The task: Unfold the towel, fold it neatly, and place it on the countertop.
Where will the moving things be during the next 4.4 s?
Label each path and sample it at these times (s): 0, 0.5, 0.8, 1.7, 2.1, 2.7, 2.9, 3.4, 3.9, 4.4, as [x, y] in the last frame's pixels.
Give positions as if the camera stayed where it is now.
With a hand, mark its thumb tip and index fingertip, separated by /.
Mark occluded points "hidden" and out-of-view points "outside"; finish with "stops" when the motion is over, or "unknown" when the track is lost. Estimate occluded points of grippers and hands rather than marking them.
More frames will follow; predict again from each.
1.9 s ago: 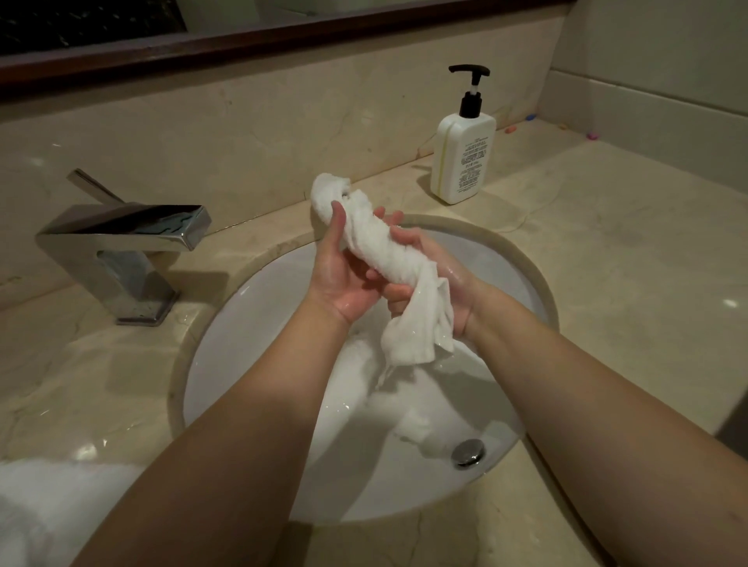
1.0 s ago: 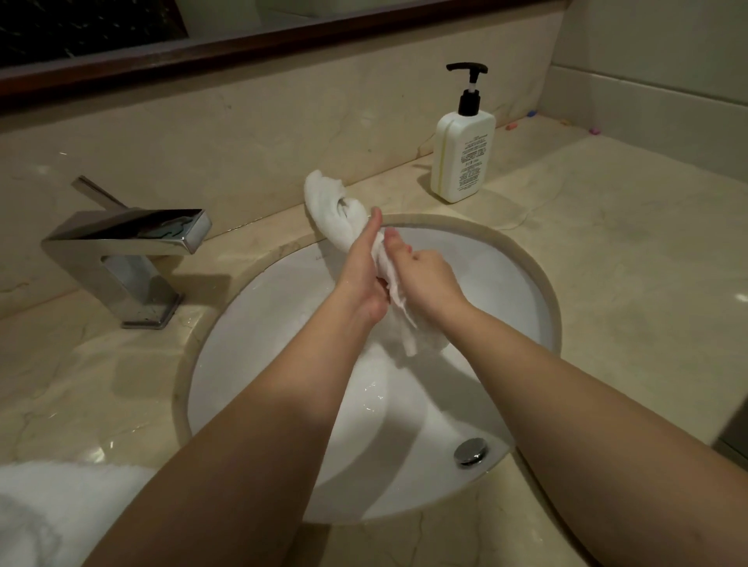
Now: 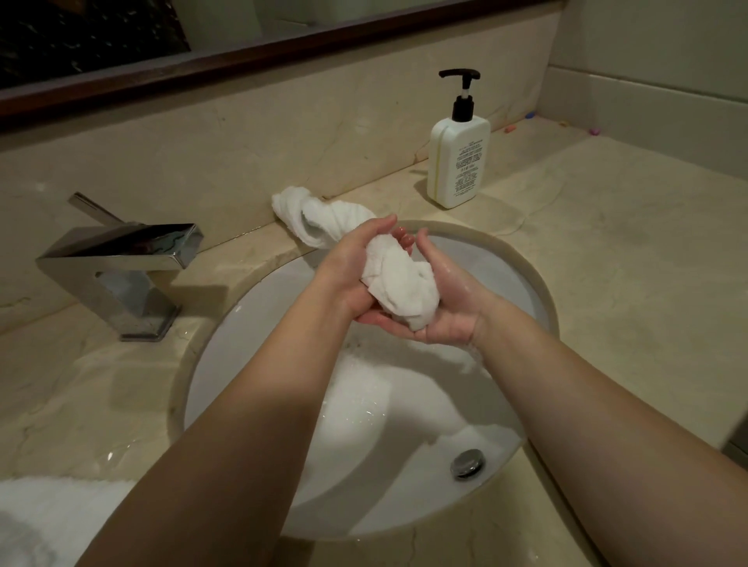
white towel with red flower emblem: [372, 243] [368, 244] [358, 243] [352, 242] [340, 237] [355, 249] [354, 253] [337, 236] [360, 240] [349, 247]
left hand: [400, 219]/[408, 239] [378, 219]/[389, 246] [389, 232]/[389, 248] [385, 237]/[388, 249] [385, 246]/[384, 253] [368, 217]/[386, 250] [368, 223]/[386, 238] [377, 234]/[388, 241] [365, 243]/[387, 247] [372, 227]/[385, 240]
right hand: [409, 230]/[360, 277] [381, 259]/[377, 286] [376, 274]/[377, 294] [377, 257]/[369, 293] [365, 264]/[389, 305] [374, 289]/[365, 296] [384, 232]/[365, 303] [373, 251]/[384, 309] [378, 288]/[368, 289] [390, 239]/[365, 301]

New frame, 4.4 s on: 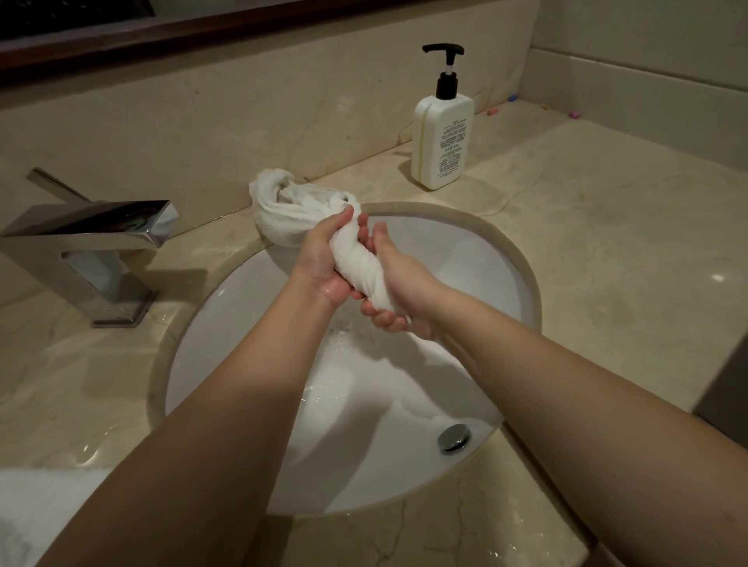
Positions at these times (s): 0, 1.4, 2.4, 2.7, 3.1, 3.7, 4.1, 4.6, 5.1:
white towel with red flower emblem: [333, 227] [357, 220] outside outside outside outside outside outside outside
left hand: [356, 207]/[370, 220] [333, 161]/[354, 182] outside outside outside outside outside outside outside
right hand: [375, 218]/[350, 282] [408, 196]/[376, 234] outside outside outside outside outside outside outside

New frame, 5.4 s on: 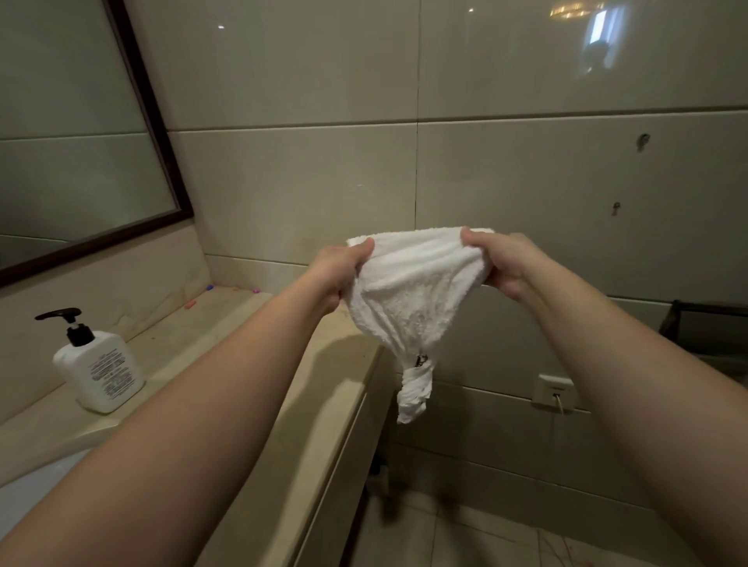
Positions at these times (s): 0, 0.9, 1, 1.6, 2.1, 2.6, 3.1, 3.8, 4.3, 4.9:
white towel with red flower emblem: [415, 292] [378, 299] [348, 287] [280, 351] [282, 359] [283, 353] [281, 355] [275, 362] [268, 377] [272, 400]
left hand: [370, 243]/[371, 257] [292, 231]/[303, 236] [269, 231]/[279, 222] [243, 350]/[240, 348] [261, 370]/[246, 359] [256, 341]/[253, 337] [262, 356]/[257, 361] [241, 331]/[229, 332] [230, 363]/[236, 363] [215, 397]/[212, 408]
right hand: [457, 235]/[461, 244] [447, 200]/[443, 209] [425, 202]/[428, 197] [317, 338]/[315, 306] [315, 352]/[309, 346] [294, 314]/[300, 318] [284, 346]/[303, 352] [307, 322]/[309, 324] [308, 328]/[313, 330] [315, 362]/[325, 370]

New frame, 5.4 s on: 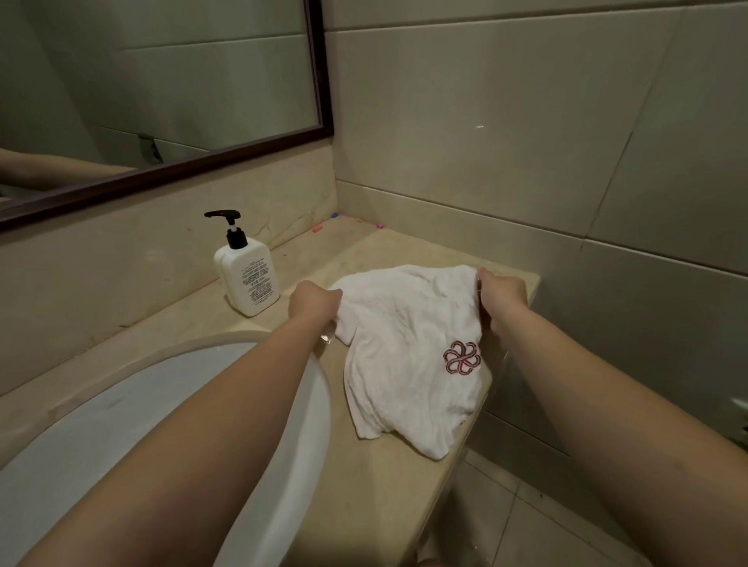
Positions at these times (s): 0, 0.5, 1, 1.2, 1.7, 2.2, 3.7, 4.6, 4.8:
white towel with red flower emblem: [409, 345] [411, 347] [415, 355] [416, 360] [422, 360] [429, 359] [491, 332] [624, 255] [605, 265]
left hand: [336, 295]/[332, 307] [344, 279]/[339, 279] [382, 295]/[373, 299] [396, 318]/[382, 325] [381, 316]/[366, 331] [399, 306]/[389, 316] [385, 150]/[393, 173] [441, 55]/[449, 72] [445, 42]/[448, 57]
right hand: [478, 266]/[476, 283] [457, 266]/[464, 270] [456, 302]/[454, 310] [450, 322]/[457, 330] [500, 316]/[504, 316] [511, 315]/[510, 329] [737, 123]/[710, 160] outside outside

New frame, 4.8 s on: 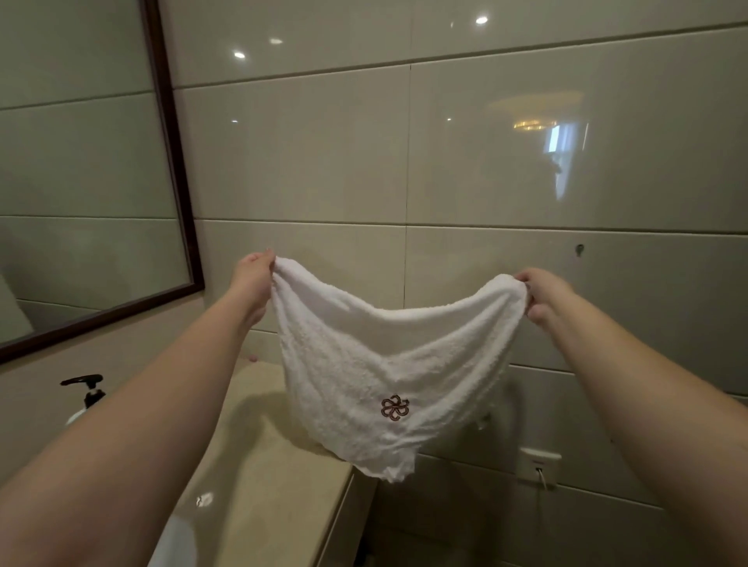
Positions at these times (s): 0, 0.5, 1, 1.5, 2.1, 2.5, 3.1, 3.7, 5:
white towel with red flower emblem: [392, 374] [387, 360] [365, 414] [360, 441] [362, 442] [368, 445] [376, 384] [379, 387] [398, 410]
left hand: [271, 251]/[272, 261] [262, 266]/[249, 275] [227, 320]/[236, 300] [241, 327]/[251, 306] [237, 335]/[249, 315] [235, 336]/[250, 315] [233, 327]/[256, 302] [262, 303]/[257, 298] [390, 267]/[387, 274]
right hand: [512, 283]/[515, 284] [499, 286]/[499, 282] [454, 350]/[448, 356] [464, 420]/[472, 423] [476, 426]/[479, 430] [477, 396]/[470, 390] [506, 302]/[506, 289] [506, 283]/[497, 277] [400, 268]/[405, 258]

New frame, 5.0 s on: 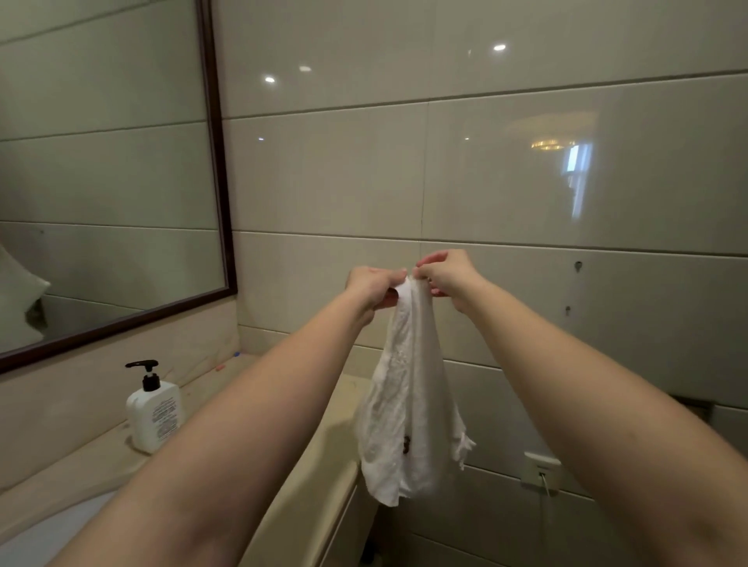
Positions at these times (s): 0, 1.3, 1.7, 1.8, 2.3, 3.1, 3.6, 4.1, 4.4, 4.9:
white towel with red flower emblem: [409, 397] [396, 385] [408, 381] [413, 378] [388, 370] [352, 365] [311, 329] [292, 428] [288, 463] [299, 441]
left hand: [406, 275]/[403, 281] [388, 274]/[401, 280] [348, 291]/[356, 300] [345, 303]/[353, 307] [299, 266]/[310, 271] [299, 290]/[299, 296] [265, 283]/[262, 282] [236, 390]/[235, 391] [232, 442]/[230, 436] [250, 397]/[247, 404]
right hand: [414, 277]/[419, 268] [440, 362]/[446, 362] [452, 296]/[452, 294] [450, 288]/[451, 292] [433, 258]/[432, 263] [382, 267]/[382, 271] [355, 281]/[354, 279] [347, 387]/[345, 389] [347, 425]/[343, 428] [347, 387]/[342, 392]

